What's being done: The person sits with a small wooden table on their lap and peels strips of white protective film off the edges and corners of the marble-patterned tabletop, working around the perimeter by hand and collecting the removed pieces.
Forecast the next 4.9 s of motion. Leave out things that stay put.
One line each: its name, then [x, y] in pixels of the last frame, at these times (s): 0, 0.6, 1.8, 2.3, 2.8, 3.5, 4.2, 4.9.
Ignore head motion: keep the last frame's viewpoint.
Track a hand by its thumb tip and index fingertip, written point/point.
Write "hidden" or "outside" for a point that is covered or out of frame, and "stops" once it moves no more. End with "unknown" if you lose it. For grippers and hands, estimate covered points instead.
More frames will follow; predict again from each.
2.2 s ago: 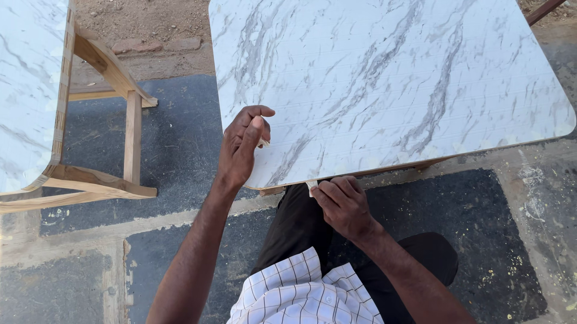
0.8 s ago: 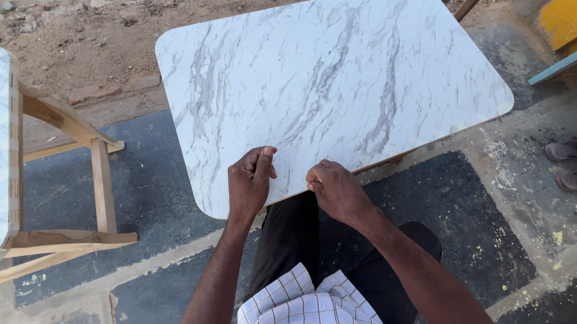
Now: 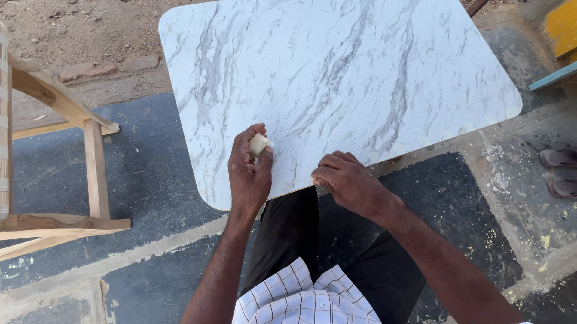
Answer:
crumpled off-white wad: [260, 145] [294, 179] [270, 169] [266, 160] hidden hidden hidden hidden
small flat white strip: hidden [293, 199] hidden [321, 197] hidden hidden [342, 171] [341, 174]
left hand: [267, 150]/[263, 129] [305, 213]/[296, 163] [267, 144]/[259, 175] [278, 170]/[264, 136] [303, 150]/[283, 175] [302, 147]/[281, 174] [291, 149]/[288, 169] [293, 148]/[288, 169]
right hand: [318, 183]/[316, 174] [310, 235]/[295, 229] [326, 189]/[325, 188] [332, 215]/[323, 208] [342, 169]/[346, 164] [351, 171]/[358, 173] [334, 187]/[340, 161] [336, 182]/[336, 171]

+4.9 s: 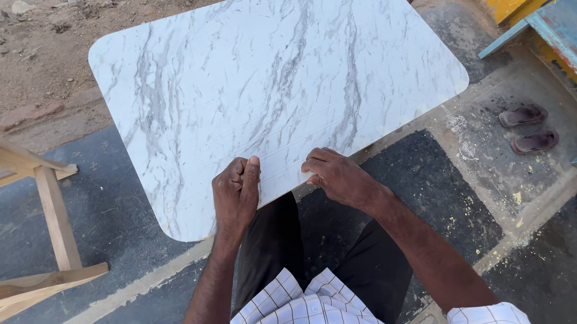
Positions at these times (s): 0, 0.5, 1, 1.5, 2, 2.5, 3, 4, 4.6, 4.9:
crumpled off-white wad: hidden [219, 195] hidden hidden hidden [271, 158] [284, 178] [313, 225] hidden hidden
left hand: [254, 158]/[255, 179] [219, 161]/[221, 180] unknown
right hand: [305, 183]/[303, 173] [285, 190]/[287, 185] [292, 197]/[297, 197] [302, 241]/[292, 243] [334, 158]/[338, 155] [339, 157]/[343, 155] [339, 157]/[343, 156] [329, 237]/[313, 233] [355, 145]/[360, 143] [361, 144]/[362, 141]

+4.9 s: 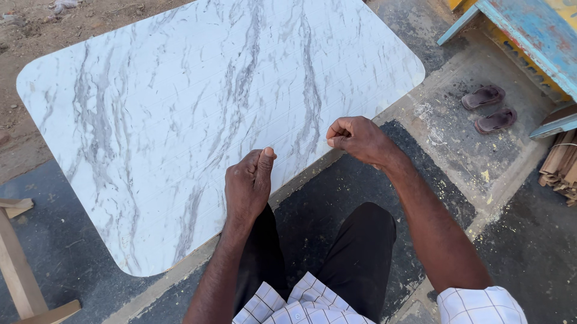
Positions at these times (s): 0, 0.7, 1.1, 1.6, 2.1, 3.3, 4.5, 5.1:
crumpled off-white wad: hidden hidden hidden hidden [297, 196] hidden [260, 146] [263, 152]
small flat white strip: hidden hidden [324, 134] [302, 177] [279, 222] hidden hidden [331, 135]
left hand: [271, 150]/[272, 161] [272, 146]/[270, 164] [272, 146]/[270, 163] [271, 151]/[268, 156] [313, 210]/[300, 173] [300, 143]/[297, 142] [272, 128]/[263, 129] [278, 136]/[266, 137]
right hand: [327, 143]/[328, 140] [330, 137]/[332, 136] [327, 137]/[329, 137] [324, 151]/[324, 141] [303, 224]/[290, 218] [339, 139]/[337, 135] [323, 134]/[324, 133] [332, 140]/[329, 134]

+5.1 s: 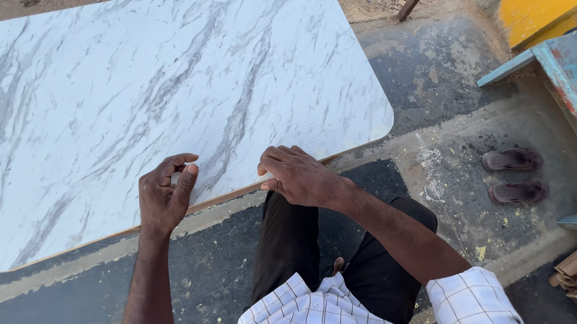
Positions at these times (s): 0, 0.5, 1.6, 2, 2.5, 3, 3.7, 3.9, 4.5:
crumpled off-white wad: [177, 177] [212, 210] [219, 171] [220, 170] [221, 170] [223, 170] [224, 180] [253, 200] hidden
small flat white strip: [267, 177] [250, 199] [289, 154] [285, 139] hidden hidden [292, 168] [260, 217] hidden
left hand: [196, 165]/[194, 160] [230, 232]/[211, 185] [189, 149]/[227, 155] [198, 129]/[232, 139] [197, 138]/[231, 145] [193, 147]/[228, 152] [231, 198]/[218, 158] [270, 227]/[250, 186] [253, 135]/[262, 156]
right hand: [267, 182]/[264, 176] [259, 222]/[252, 210] [293, 155]/[285, 149] [283, 146]/[283, 136] [291, 148]/[289, 145] [298, 150]/[297, 148] [296, 186]/[293, 179] [276, 229]/[267, 222] [315, 150]/[317, 148]

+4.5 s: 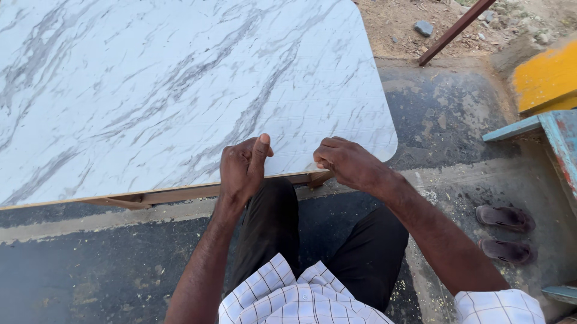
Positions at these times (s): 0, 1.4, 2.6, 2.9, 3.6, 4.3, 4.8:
small flat white strip: hidden [325, 166] hidden hidden hidden hidden [331, 181]
left hand: [263, 137]/[267, 159] [254, 138]/[264, 156] [302, 139]/[291, 157] [295, 138]/[289, 144] [288, 135]/[289, 127] [291, 135]/[292, 133] [296, 164]/[294, 126]
right hand: [318, 166]/[320, 164] [330, 167]/[326, 152] [348, 165]/[350, 166] [346, 165]/[345, 162] [348, 166]/[350, 162] [359, 164]/[357, 161] [328, 197]/[328, 188]

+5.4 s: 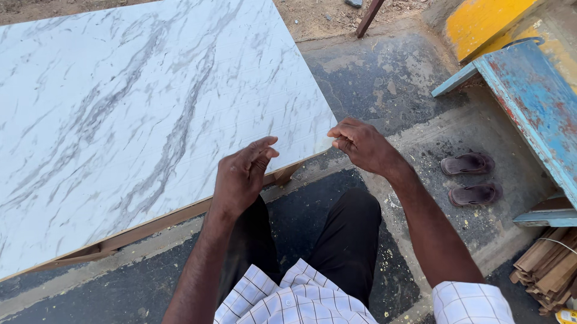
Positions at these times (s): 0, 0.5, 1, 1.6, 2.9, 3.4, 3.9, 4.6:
left hand: [269, 152]/[271, 139] [256, 134]/[257, 139] [256, 134]/[257, 137] [248, 137]/[250, 134] [253, 148]/[254, 135] [246, 139]/[249, 143] [248, 136]/[252, 138] [250, 116]/[255, 114]
right hand: [330, 143]/[329, 136] [331, 142]/[331, 137] [336, 141]/[337, 138] [336, 143]/[328, 130] [317, 146]/[316, 142] [325, 144]/[326, 144] [326, 142]/[318, 136] [334, 119]/[334, 115]

